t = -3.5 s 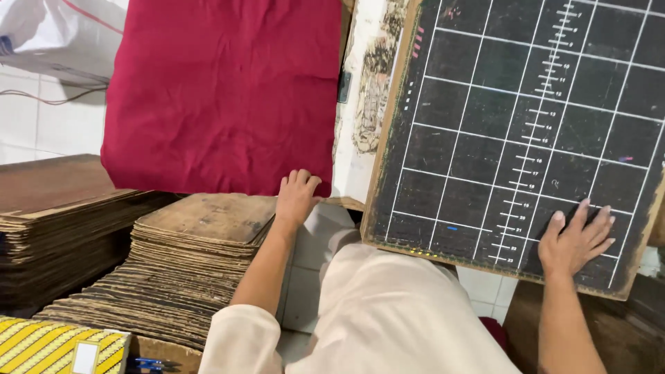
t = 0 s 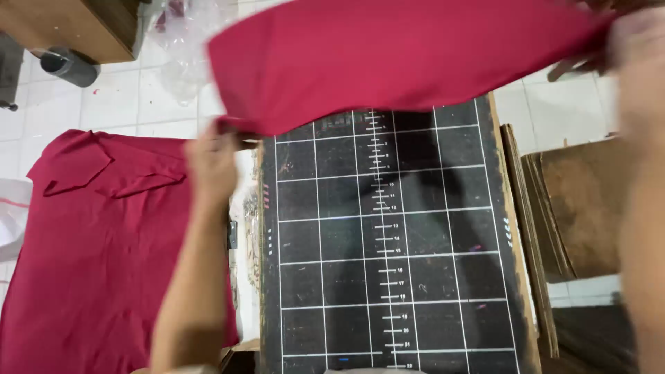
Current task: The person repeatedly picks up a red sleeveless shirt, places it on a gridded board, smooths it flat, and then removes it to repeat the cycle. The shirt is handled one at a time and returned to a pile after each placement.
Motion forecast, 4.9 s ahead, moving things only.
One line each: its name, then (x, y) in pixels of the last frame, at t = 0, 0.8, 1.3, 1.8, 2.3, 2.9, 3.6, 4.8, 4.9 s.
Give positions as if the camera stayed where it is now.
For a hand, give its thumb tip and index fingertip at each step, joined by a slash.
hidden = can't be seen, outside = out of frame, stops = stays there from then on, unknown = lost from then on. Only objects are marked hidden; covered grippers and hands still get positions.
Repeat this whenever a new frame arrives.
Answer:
red sleeveless shirt panel: (400, 57) (381, 164) (384, 185) (389, 197) (384, 213) (384, 217) (382, 216) (391, 230) (391, 230)
left hand: (226, 134)/(234, 135) (271, 259)/(271, 281) (276, 297)/(281, 313) (278, 317)/(277, 340) (277, 331)/(271, 359) (278, 337)/(274, 359) (277, 342)/(271, 361) (365, 324)/(357, 291) (334, 297)/(321, 268)
right hand: (580, 38)/(580, 43) (510, 256)/(503, 267) (520, 295)/(517, 305) (520, 315)/(515, 321) (519, 330)/(517, 343) (519, 336)/(513, 345) (516, 345)/(534, 366) outside outside

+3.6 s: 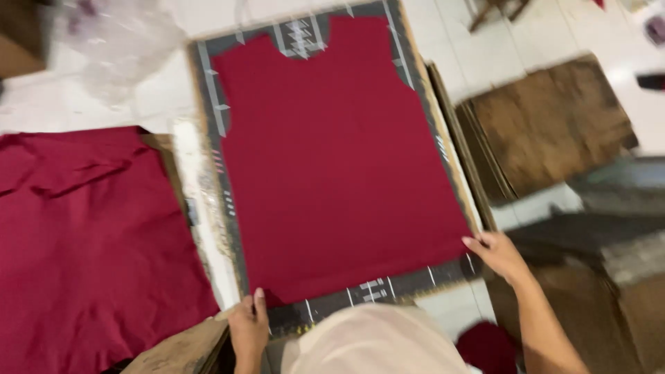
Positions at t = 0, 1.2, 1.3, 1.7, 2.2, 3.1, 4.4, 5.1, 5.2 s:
red sleeveless shirt panel: (335, 161) (344, 172) stops
left hand: (259, 294)/(258, 313) (336, 256)/(323, 226) (304, 238)/(285, 214) (317, 197)/(305, 174) (262, 134)/(243, 119) (225, 66)/(217, 59) (235, 72)/(209, 55) (296, 179)/(268, 163) (316, 209)/(290, 191)
right hand: (466, 240)/(482, 253) (398, 325)/(381, 309) (405, 313)/(390, 289) (397, 218)/(392, 189) (379, 129)/(370, 103) (378, 27)/(383, 11) (312, 154)/(291, 125) (372, 109)/(383, 83) (383, 133)/(393, 106)

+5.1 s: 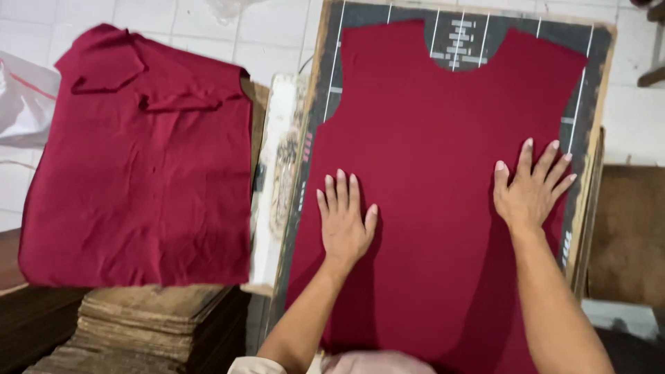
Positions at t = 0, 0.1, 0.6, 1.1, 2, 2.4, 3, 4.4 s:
black gridded board: hidden hidden hidden hidden hidden hidden (584, 256) (594, 361)
left hand: (376, 206)/(354, 175) (382, 247)/(363, 215) (314, 350)/(296, 320) (321, 355)/(309, 318) (333, 369)/(304, 333) (427, 373)/(423, 326) (330, 325)/(288, 331) outside
right hand: (500, 166)/(529, 140) (498, 199)/(527, 173) (360, 325)/(363, 291) outside (476, 345)/(511, 331) outside/(486, 358) (598, 362)/(596, 348) outside

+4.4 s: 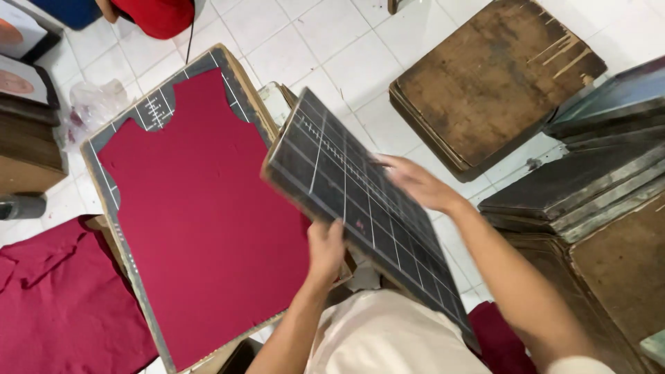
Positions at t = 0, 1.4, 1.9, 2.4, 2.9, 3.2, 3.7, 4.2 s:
black gridded board: (369, 213) (209, 165) (204, 207) (219, 197) (204, 211) (213, 217) (252, 178) (268, 162)
left hand: (339, 220)/(344, 212) (139, 332)/(151, 327) (139, 337)/(151, 334) (154, 331)/(146, 323) outside/(147, 354) outside/(155, 352) (136, 372)/(136, 361) (143, 356)/(141, 355)
right hand: (390, 173)/(371, 156) (360, 191)/(377, 206) (331, 240)/(333, 273) (348, 244)/(356, 237) (318, 303)/(318, 259) (322, 297)/(322, 256) (328, 234)/(353, 233) (345, 223)/(370, 225)

